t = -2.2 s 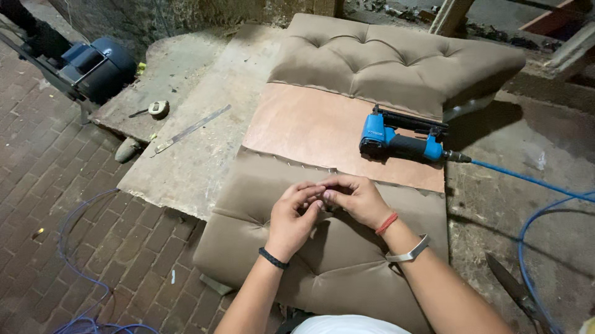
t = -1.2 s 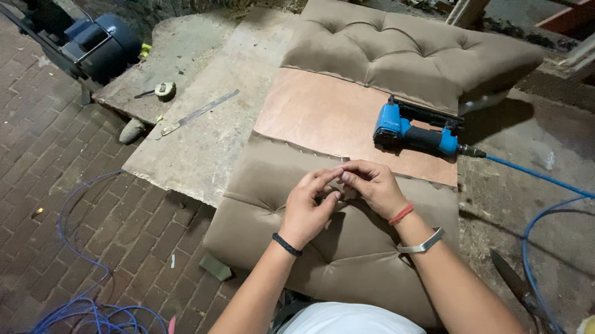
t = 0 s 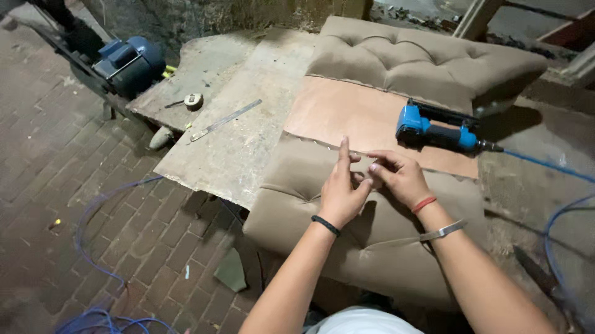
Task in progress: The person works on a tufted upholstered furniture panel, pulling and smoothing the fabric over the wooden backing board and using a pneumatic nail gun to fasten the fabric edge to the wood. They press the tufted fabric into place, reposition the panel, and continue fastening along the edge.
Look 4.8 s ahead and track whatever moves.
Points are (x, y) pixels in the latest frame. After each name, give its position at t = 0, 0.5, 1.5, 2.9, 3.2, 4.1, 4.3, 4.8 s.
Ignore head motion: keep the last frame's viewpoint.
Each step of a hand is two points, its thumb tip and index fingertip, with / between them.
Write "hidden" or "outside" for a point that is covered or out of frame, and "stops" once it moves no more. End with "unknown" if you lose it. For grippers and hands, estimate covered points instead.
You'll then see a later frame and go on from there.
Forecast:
tufted upholstered panel with wooden centre: (383, 130) (383, 130) (378, 130) (336, 134) stops
blue pneumatic nail gun: (437, 130) (437, 130) (437, 130) (383, 147) (444, 148) (486, 133) (480, 140) (473, 200)
left hand: (369, 181)/(344, 138) (380, 202)/(388, 186) (392, 205)/(370, 165) (354, 136)/(341, 114) (369, 146)/(359, 122) (373, 147)/(356, 114) (373, 148)/(357, 112) (367, 151)/(353, 115)
right hand: (373, 167)/(369, 156) (396, 192)/(391, 183) (451, 203)/(468, 170) (370, 175)/(371, 132) (432, 160)/(432, 145) (474, 142)/(488, 146) (469, 151)/(484, 154) (461, 209)/(462, 194)

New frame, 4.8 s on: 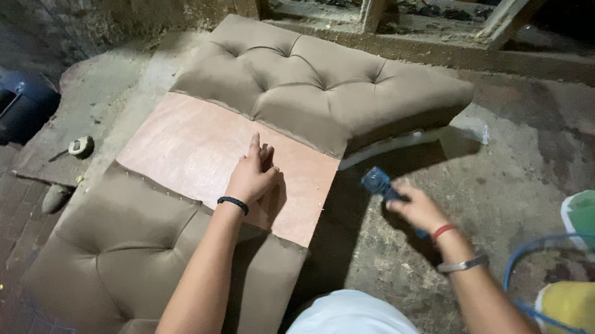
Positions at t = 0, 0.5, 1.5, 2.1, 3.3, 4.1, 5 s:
blue pneumatic nail gun: (395, 197) (381, 223) (380, 212) stops
left hand: (275, 170)/(252, 132) (278, 171)/(253, 135) (285, 94)/(279, 70) (294, 87)/(282, 72) (321, 90)/(318, 71) (323, 86)/(314, 71) (279, 95)/(254, 64)
right hand: (386, 207)/(387, 189) (375, 206)/(375, 196) (323, 90)/(320, 74) (319, 94)/(315, 85) (368, 89)/(365, 77) (342, 94)/(344, 81) (282, 103)/(294, 70)

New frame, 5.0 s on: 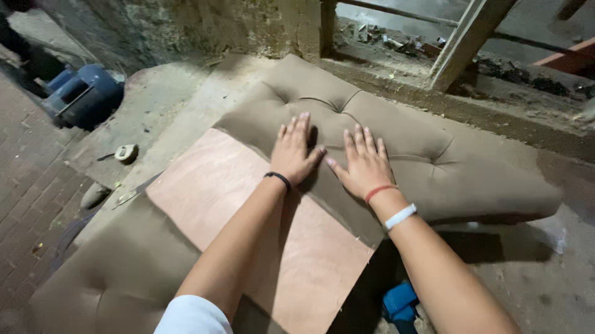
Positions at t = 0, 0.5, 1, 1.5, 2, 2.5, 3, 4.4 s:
left hand: (325, 151)/(306, 114) (311, 228)/(312, 222) (313, 223)/(314, 220) (319, 236)/(322, 232) (321, 224)/(338, 218) (332, 231)/(345, 225) (331, 231)/(343, 225) (337, 244)/(354, 208)
right hand: (327, 162)/(348, 127) (340, 214)/(355, 180) (322, 226)/(317, 219) (330, 234)/(332, 224) (339, 229)/(342, 212) (347, 232)/(348, 218) (346, 231)/(347, 219) (341, 239)/(356, 208)

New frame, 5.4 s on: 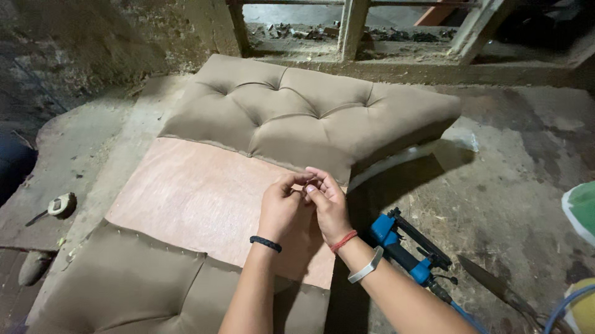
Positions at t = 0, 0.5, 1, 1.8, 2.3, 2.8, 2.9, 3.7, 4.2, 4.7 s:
tufted upholstered panel with wooden centre: (232, 204) (232, 204) (232, 204) (232, 204) (232, 204) (232, 204) (232, 204) (236, 188) (233, 186) (224, 183)
blue pneumatic nail gun: (406, 246) (406, 246) (406, 246) (406, 246) (406, 246) (400, 243) (398, 239) (429, 209) stops
left hand: (300, 193)/(309, 178) (300, 187)/(308, 180) (297, 193)/(310, 178) (296, 193)/(308, 180) (295, 193)/(303, 175) (306, 197)/(303, 195) (330, 213)/(331, 209) (305, 273)/(283, 254) (289, 268)/(284, 255) (242, 287)/(240, 270)
right hand: (308, 187)/(307, 170) (312, 183)/(308, 172) (314, 180)/(310, 174) (309, 182)/(305, 174) (310, 190)/(313, 169) (377, 257)/(382, 235) (378, 255)/(381, 232) (422, 114)/(440, 100) (425, 113)/(437, 108) (461, 89)/(452, 89)

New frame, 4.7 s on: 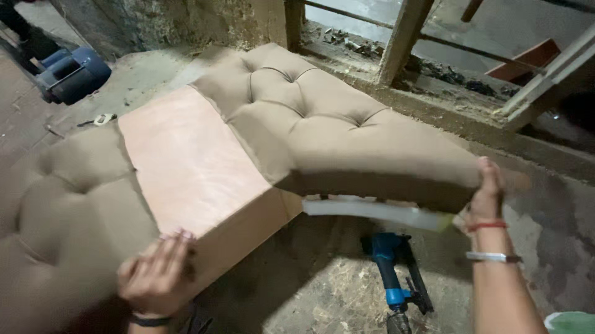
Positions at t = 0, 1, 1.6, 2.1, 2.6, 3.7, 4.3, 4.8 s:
tufted upholstered panel with wooden centre: (197, 160) (165, 191) (170, 180) (184, 127) (166, 131) (132, 155) stops
left hand: (178, 251)/(184, 236) (37, 320)/(70, 293) (37, 231)/(73, 215) (53, 164)/(83, 157) (154, 222)/(143, 195) outside/(164, 290) outside/(78, 317) (63, 266)/(75, 252)
right hand: (484, 163)/(480, 158) outside/(410, 322) outside/(79, 305) outside/(304, 331) outside (197, 287)/(195, 275) (159, 287)/(174, 237) (120, 224)/(141, 192)

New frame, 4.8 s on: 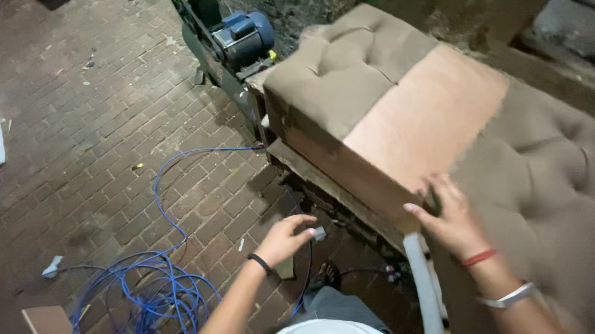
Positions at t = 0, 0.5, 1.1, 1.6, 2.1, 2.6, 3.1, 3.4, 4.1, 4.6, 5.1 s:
small tape measure: hidden hidden (318, 113) (311, 102) (284, 82) (284, 82) hidden hidden hidden hidden hidden
left hand: (314, 232)/(313, 220) (263, 137)/(267, 136) (292, 131)/(298, 124) (314, 123)/(317, 113) (307, 92)/(310, 82) (372, 173)/(386, 141) (454, 268)/(472, 228) (516, 288)/(530, 237) (533, 263)/(513, 210) (561, 290)/(546, 229) (588, 269)/(571, 213)
right hand: (407, 206)/(423, 177) (289, 165)/(285, 163) (280, 168)/(290, 165) (279, 175)/(288, 171) (258, 145)/(259, 143) (429, 247)/(445, 244) (458, 305)/(499, 298) outside outside outside outside

